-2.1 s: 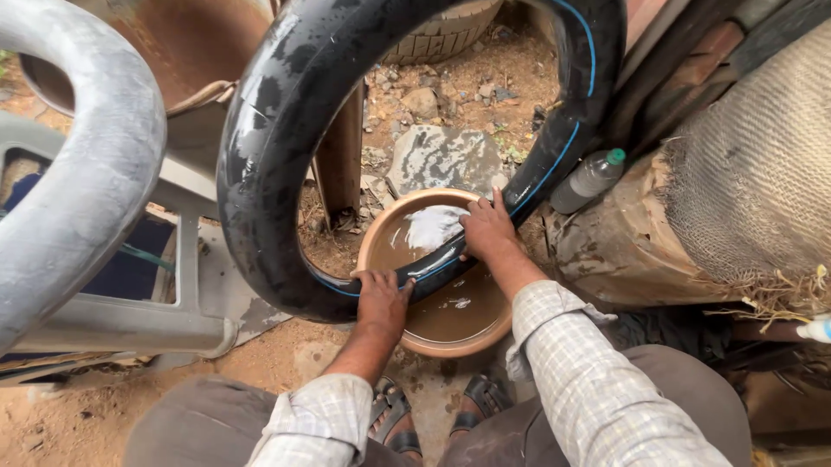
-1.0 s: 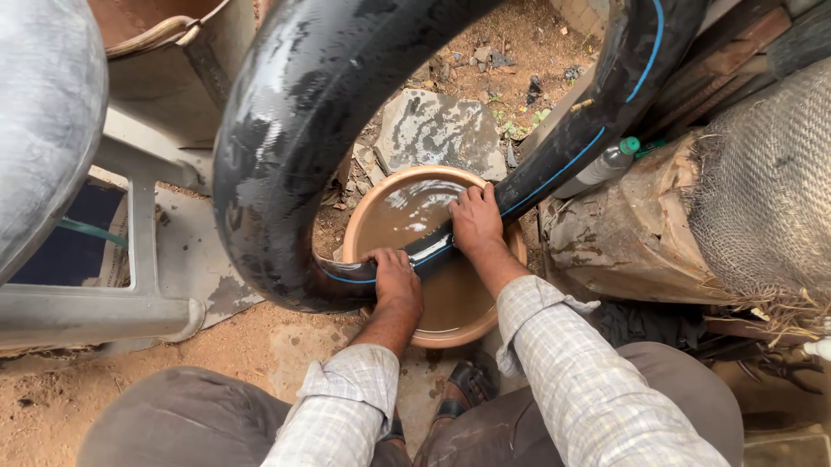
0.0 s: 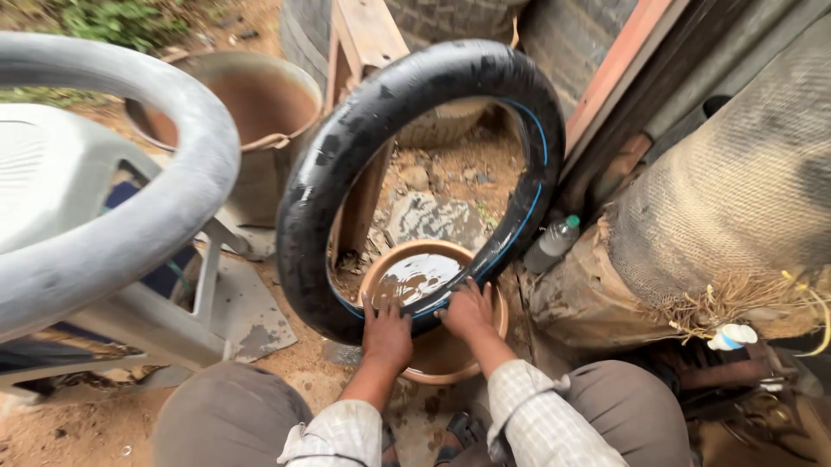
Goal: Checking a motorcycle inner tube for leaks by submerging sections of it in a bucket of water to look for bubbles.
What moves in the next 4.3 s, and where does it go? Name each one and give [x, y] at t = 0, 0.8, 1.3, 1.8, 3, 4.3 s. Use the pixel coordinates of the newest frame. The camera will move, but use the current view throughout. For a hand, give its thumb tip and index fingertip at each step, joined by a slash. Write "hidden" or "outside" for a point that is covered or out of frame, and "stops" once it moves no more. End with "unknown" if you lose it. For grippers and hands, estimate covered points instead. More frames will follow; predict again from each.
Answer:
black inner tube with blue stripe: [423, 192] [436, 214] [406, 140] [364, 124] [309, 15] [296, 1]
left hand: [405, 332]/[403, 316] [350, 277]/[296, 259] [310, 248]/[257, 249] [320, 225]/[258, 219] [389, 214]/[300, 177] [280, 138]/[287, 139]
right hand: [437, 314]/[449, 299] [453, 350]/[459, 331] [458, 316]/[477, 271] [489, 293]/[495, 263] [471, 191]/[453, 193] [435, 53]/outside

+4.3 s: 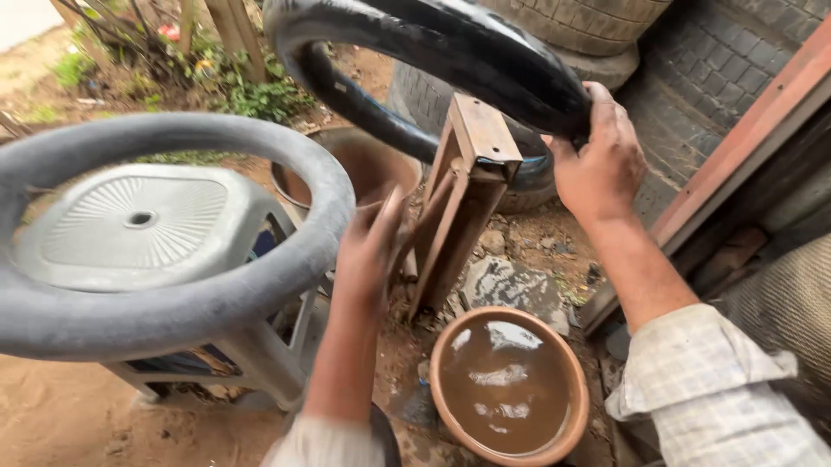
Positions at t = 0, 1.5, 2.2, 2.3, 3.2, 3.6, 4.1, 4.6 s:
black inner tube with blue stripe: [422, 75] [410, 121] [372, 135] stops
dusty gray inner tube: [149, 233] [145, 145] [285, 93] [310, 84] [549, 188] [572, 224] [557, 261] [514, 236]
left hand: [393, 200]/[393, 195] [124, 215]/[146, 197] [245, 208]/[274, 178] [282, 209]/[296, 177] [419, 359]/[384, 299] [415, 346]/[374, 297] [422, 360]/[395, 324] [444, 382]/[445, 365]
right hand: [547, 135]/[590, 83] [470, 143]/[461, 83] [470, 170]/[486, 153] [521, 166]/[556, 119] [603, 326]/[606, 320] [614, 346]/[619, 333] [611, 347]/[623, 350] [563, 348]/[571, 340]

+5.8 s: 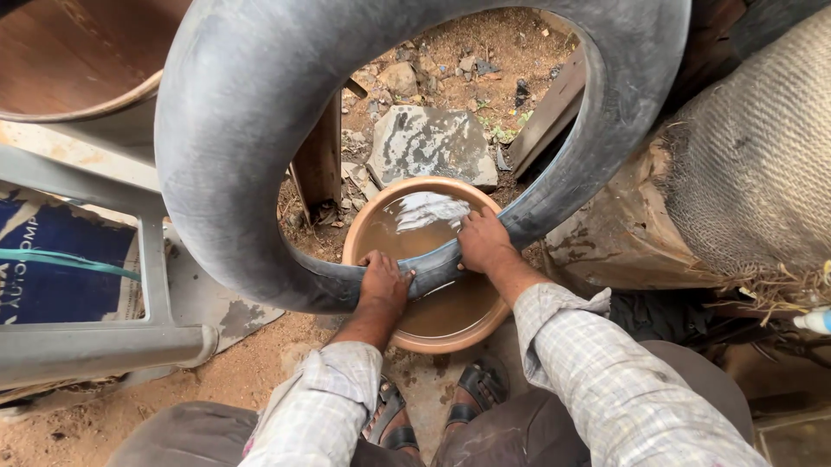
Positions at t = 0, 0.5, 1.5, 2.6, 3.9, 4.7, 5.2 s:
dusty gray inner tube: [418, 117] [441, 125] [433, 112] [425, 100] [431, 111] [440, 118] [446, 120]
left hand: [401, 290]/[411, 269] [405, 291]/[400, 274] [404, 288]/[403, 272] [392, 286]/[403, 267] [393, 282]/[404, 265] [398, 286]/[392, 268] [394, 296]/[391, 270]
right hand: [460, 270]/[470, 241] [459, 268]/[467, 242] [467, 255]/[470, 240] [456, 267]/[453, 237] [464, 265]/[474, 233] [462, 245]/[467, 233] [463, 243]/[468, 231]

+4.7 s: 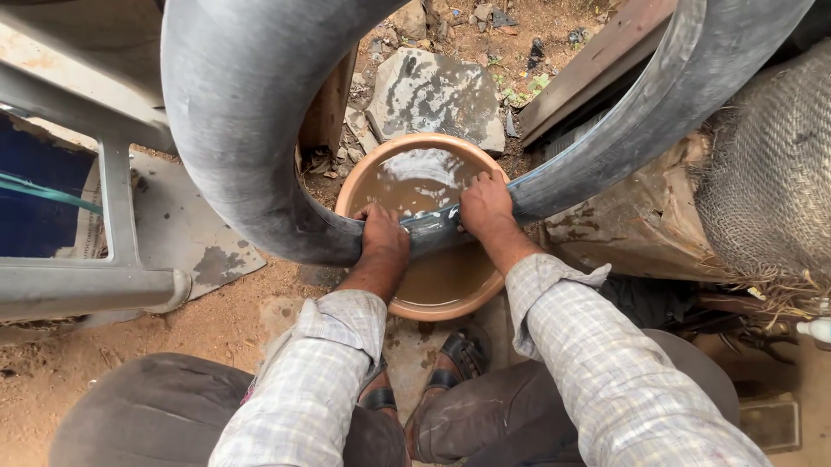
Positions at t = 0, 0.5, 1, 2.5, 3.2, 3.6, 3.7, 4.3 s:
dusty gray inner tube: [461, 71] [468, 75] [456, 75] [469, 30] [475, 39] [475, 47] [476, 50] [480, 44]
left hand: [396, 250]/[390, 230] [391, 260]/[390, 232] [391, 258]/[392, 231] [366, 240]/[354, 210] [367, 237]/[356, 210] [368, 254]/[360, 210] [369, 264]/[362, 211] [372, 252]/[363, 209]
right hand: [465, 213]/[472, 202] [467, 212]/[474, 199] [468, 217]/[475, 203] [450, 241]/[449, 209] [377, 269]/[383, 210] [434, 263]/[436, 212] [447, 262]/[444, 208] [464, 243]/[462, 199]

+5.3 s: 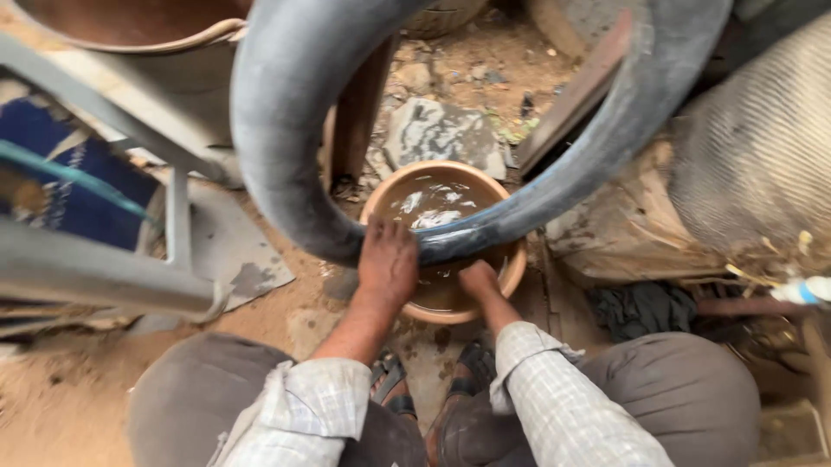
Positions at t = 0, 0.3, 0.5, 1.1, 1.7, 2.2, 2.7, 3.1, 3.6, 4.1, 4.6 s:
dusty gray inner tube: [474, 84] [484, 91] [474, 85] [484, 107] [485, 108] [492, 110] [476, 96] [461, 96] [440, 103] [462, 118] [480, 122]
left hand: [404, 261]/[403, 242] [382, 263]/[342, 275] [319, 237]/[264, 247] [326, 210]/[254, 176] [318, 202]/[240, 153] [334, 179]/[223, 113] [419, 276]/[443, 242] [388, 288]/[418, 260] [392, 281]/[420, 257] [412, 269]/[416, 254] [412, 271]/[404, 256]
right hand: [459, 278]/[460, 281] [445, 259]/[436, 265] [405, 233]/[394, 239] [433, 292]/[437, 231] [422, 297]/[428, 238] [369, 312]/[376, 246] [534, 207]/[525, 188] [507, 255]/[497, 205] [479, 259]/[483, 223] [471, 255]/[479, 232] [471, 241]/[474, 236]

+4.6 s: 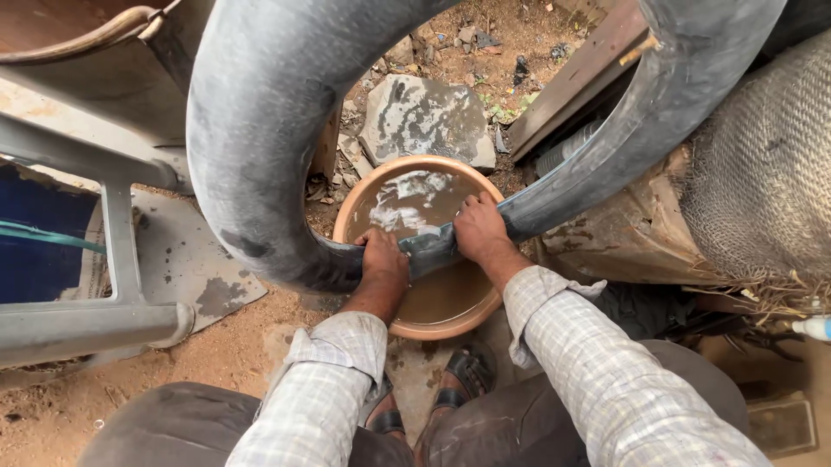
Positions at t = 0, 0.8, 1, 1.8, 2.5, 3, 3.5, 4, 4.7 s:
dusty gray inner tube: [474, 97] [458, 99] [460, 96] [444, 87] [435, 98] [436, 78] [447, 87] [456, 94] [462, 92]
left hand: [400, 269]/[392, 251] [396, 274]/[401, 252] [398, 271]/[402, 253] [398, 279]/[407, 254] [349, 318]/[337, 276] [377, 283]/[408, 251] [385, 287]/[408, 252] [399, 265]/[403, 248] [400, 268]/[403, 248]
right hand: [465, 233]/[468, 226] [465, 231]/[468, 222] [466, 232]/[468, 223] [466, 239]/[460, 217] [485, 233]/[476, 205] [482, 249]/[481, 206] [467, 250]/[476, 220] [463, 242]/[472, 221] [467, 228]/[470, 222]

